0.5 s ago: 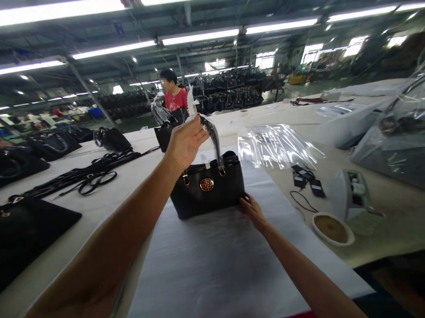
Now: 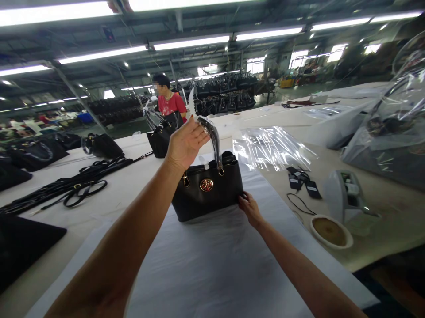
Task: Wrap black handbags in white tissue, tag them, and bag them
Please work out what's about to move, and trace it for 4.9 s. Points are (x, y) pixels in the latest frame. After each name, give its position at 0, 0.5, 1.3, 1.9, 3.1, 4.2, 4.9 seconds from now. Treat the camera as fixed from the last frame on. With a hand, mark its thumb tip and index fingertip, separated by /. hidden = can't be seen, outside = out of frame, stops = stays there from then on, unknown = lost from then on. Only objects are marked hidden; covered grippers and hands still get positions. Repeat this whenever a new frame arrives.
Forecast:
white tissue sheet: (229, 256) (229, 256) (229, 256) (229, 256) (219, 255) (212, 220) (207, 176)
left hand: (194, 113)/(203, 121) (193, 110)/(209, 119) (233, 297)/(234, 258) outside/(231, 293) (223, 298)/(229, 305) (194, 175)/(198, 179) (216, 174)/(210, 157)

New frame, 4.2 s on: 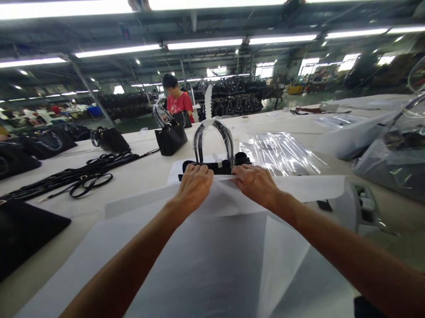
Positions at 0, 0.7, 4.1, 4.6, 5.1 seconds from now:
black handbag with gold emblem: (215, 172) (215, 172) hidden (213, 216) (206, 220)
white tissue sheet: (222, 225) (218, 180) (236, 211) (223, 219) (220, 224)
left hand: (205, 177)/(208, 180) (224, 176)/(220, 159) unknown
right hand: (234, 179)/(234, 177) (225, 147)/(230, 141) (219, 174)/(226, 177) (211, 193)/(214, 189) (206, 195)/(209, 192)

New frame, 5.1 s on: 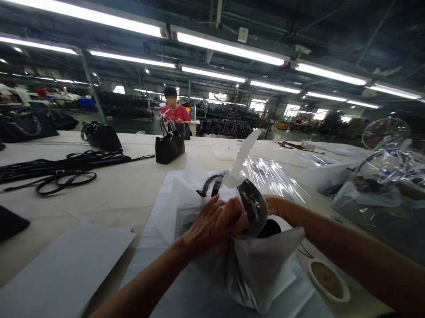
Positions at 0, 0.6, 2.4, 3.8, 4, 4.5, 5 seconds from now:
black handbag with gold emblem: (229, 237) (222, 237) (214, 229) (225, 244) (220, 247) (221, 240) (221, 238)
white tissue sheet: (232, 243) (223, 244) (230, 235) (237, 242) (225, 240) (223, 229) (222, 231)
strip of clear tape: hidden hidden hidden hidden (263, 314) (221, 240) (222, 234)
left hand: (231, 225)/(235, 206) (229, 226)/(225, 229) (221, 237)/(234, 237) (220, 245)/(229, 234) (222, 247)/(228, 234) (214, 252)/(223, 240) (212, 250)/(222, 240)
right hand: (222, 211)/(221, 209) (247, 271)/(230, 269) (364, 248)/(364, 252) outside/(345, 317) outside (221, 239)/(219, 248) (223, 231)/(221, 246)

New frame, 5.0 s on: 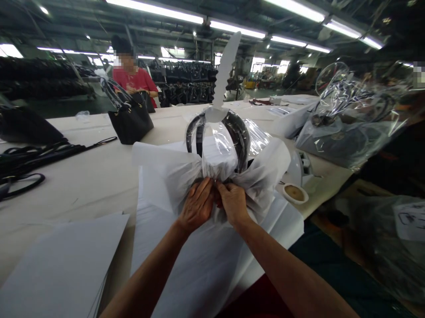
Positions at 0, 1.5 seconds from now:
left hand: (211, 198)/(217, 189) (218, 186)/(221, 174)
right hand: (217, 180)/(217, 194) (216, 196)/(216, 201)

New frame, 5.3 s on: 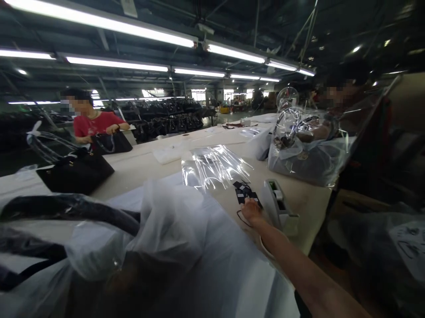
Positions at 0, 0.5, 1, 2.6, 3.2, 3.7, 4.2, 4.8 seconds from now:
white tissue sheet: (133, 252) (133, 252) (133, 252) (133, 252) (86, 305) (107, 301) outside outside
black hang tag with cord: (244, 200) (237, 215) (225, 243) outside outside outside outside outside

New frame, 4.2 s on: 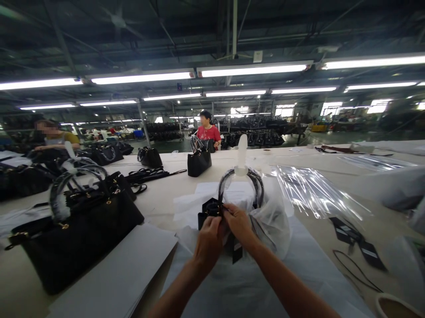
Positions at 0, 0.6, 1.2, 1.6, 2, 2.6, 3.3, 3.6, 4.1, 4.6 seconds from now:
black hang tag with cord: (236, 250) (237, 244) (240, 243) (236, 255) (231, 248) (246, 235) (230, 223) (225, 218) (225, 216) (223, 215)
left hand: (219, 222)/(225, 221) (215, 206)/(220, 208) (212, 218)/(216, 220) (216, 226)/(221, 228) (219, 237)/(219, 242) (218, 238)/(213, 242) (224, 263)/(230, 243) (226, 256)/(232, 244) (222, 236)/(222, 245) (220, 232)/(225, 236)
right hand: (223, 207)/(219, 209) (221, 209)/(219, 209) (227, 212)/(225, 213) (224, 229)/(225, 221) (226, 235)/(228, 222) (244, 236)/(241, 234) (230, 234)/(225, 224) (228, 233)/(224, 224) stops

